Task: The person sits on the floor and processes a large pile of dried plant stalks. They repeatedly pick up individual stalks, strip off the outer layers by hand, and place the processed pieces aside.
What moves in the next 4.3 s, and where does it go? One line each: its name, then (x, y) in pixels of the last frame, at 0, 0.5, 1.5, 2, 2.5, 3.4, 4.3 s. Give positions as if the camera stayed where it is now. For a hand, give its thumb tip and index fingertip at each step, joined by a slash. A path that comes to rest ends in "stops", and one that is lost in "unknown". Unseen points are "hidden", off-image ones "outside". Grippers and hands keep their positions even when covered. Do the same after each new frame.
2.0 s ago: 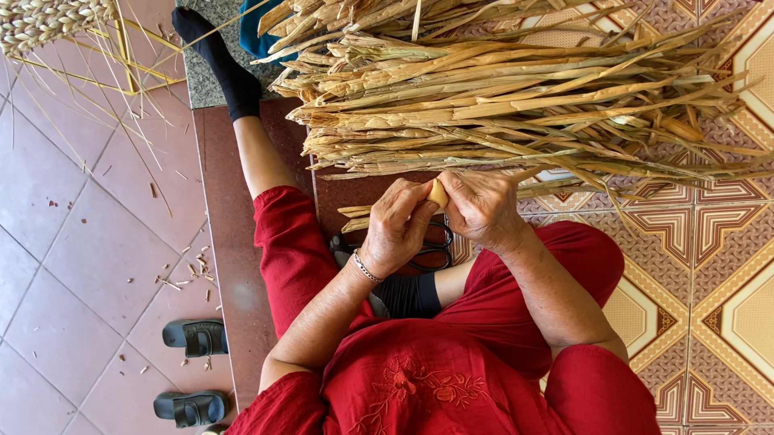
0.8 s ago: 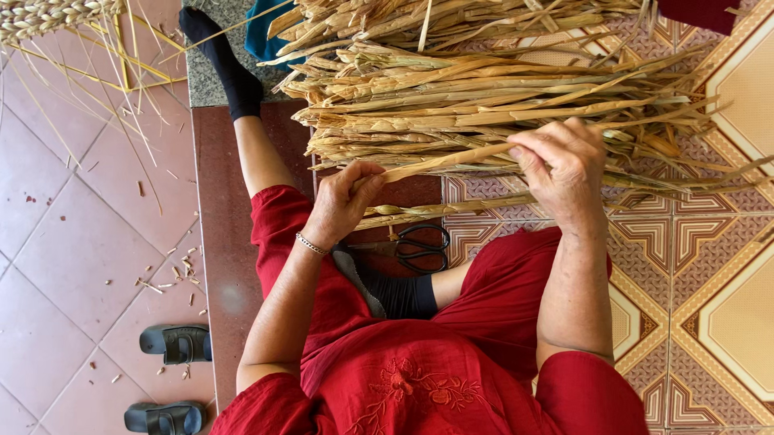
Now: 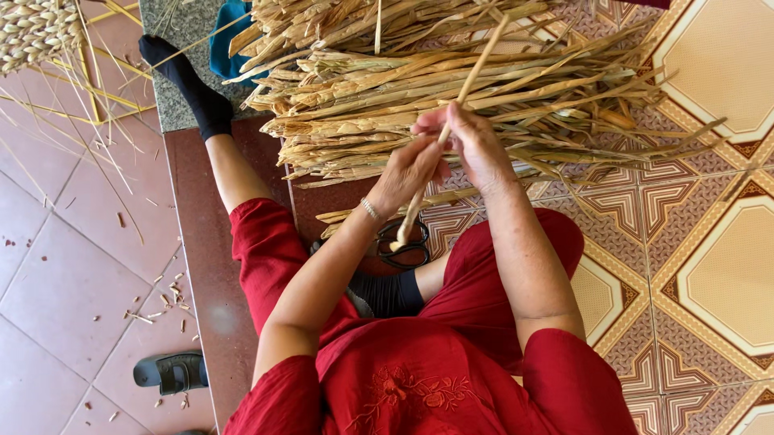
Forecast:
golden dried plant stalk: (453, 115) (466, 132) (520, 120) (545, 144) (545, 148) hidden hidden
small bunch of dried stalks: (450, 196) (450, 196) (450, 196) (450, 196) (450, 196) (428, 214) (378, 164)
left hand: (434, 150)/(445, 152) (469, 120)/(474, 143) (488, 171)/(497, 192) (491, 219)/(498, 238) (460, 231)/(467, 236) (309, 153)/(284, 136) (318, 175)/(311, 168)
right hand: (461, 103)/(432, 116) (489, 71)/(475, 87) (574, 46)/(570, 49) (616, 77)/(608, 77) (633, 76)/(617, 84) (431, 223)/(422, 208) (419, 145)/(420, 141)

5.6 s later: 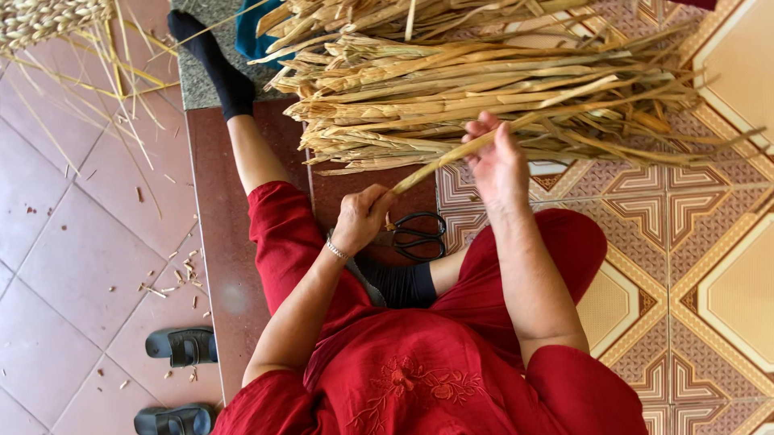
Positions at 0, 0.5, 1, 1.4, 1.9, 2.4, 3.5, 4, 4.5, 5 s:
long greenish-tan dried stalk: (486, 140) (509, 126) (481, 165) (429, 170) (438, 177) (452, 185) (467, 179) (538, 113) (559, 99) (597, 104)
left hand: (394, 196)/(394, 197) (462, 181)/(464, 165) (427, 181)/(433, 163) (397, 172)/(408, 155) (422, 189)/(420, 181) (435, 187)/(433, 187) (462, 179)/(462, 176) (460, 177)/(479, 160) (516, 147)/(517, 172) (525, 176)/(528, 199)
right hand: (502, 125)/(478, 120) (511, 128)/(482, 127) (494, 166)/(499, 147) (460, 188)/(462, 181) (460, 186)/(459, 177) (472, 181)/(472, 176) (481, 172)/(483, 168) (524, 138)/(515, 133) (589, 57)/(583, 62) (667, 39)/(661, 43)

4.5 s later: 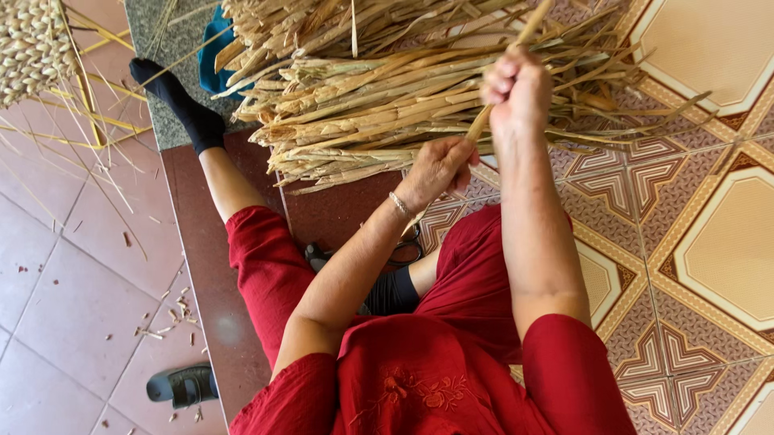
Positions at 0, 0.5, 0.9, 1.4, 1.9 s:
long greenish-tan dried stalk: (498, 91) (538, 90) (532, 114) (514, 121) hidden
left hand: (466, 141)/(472, 165) (479, 167)/(487, 188) (473, 209)/(488, 213) (393, 201)/(397, 183) (304, 158)/(287, 126)
right hand: (520, 48)/(515, 53) (593, 21)/(588, 25) (588, 46)/(586, 53) (593, 69)/(584, 74) (473, 116)/(485, 117)

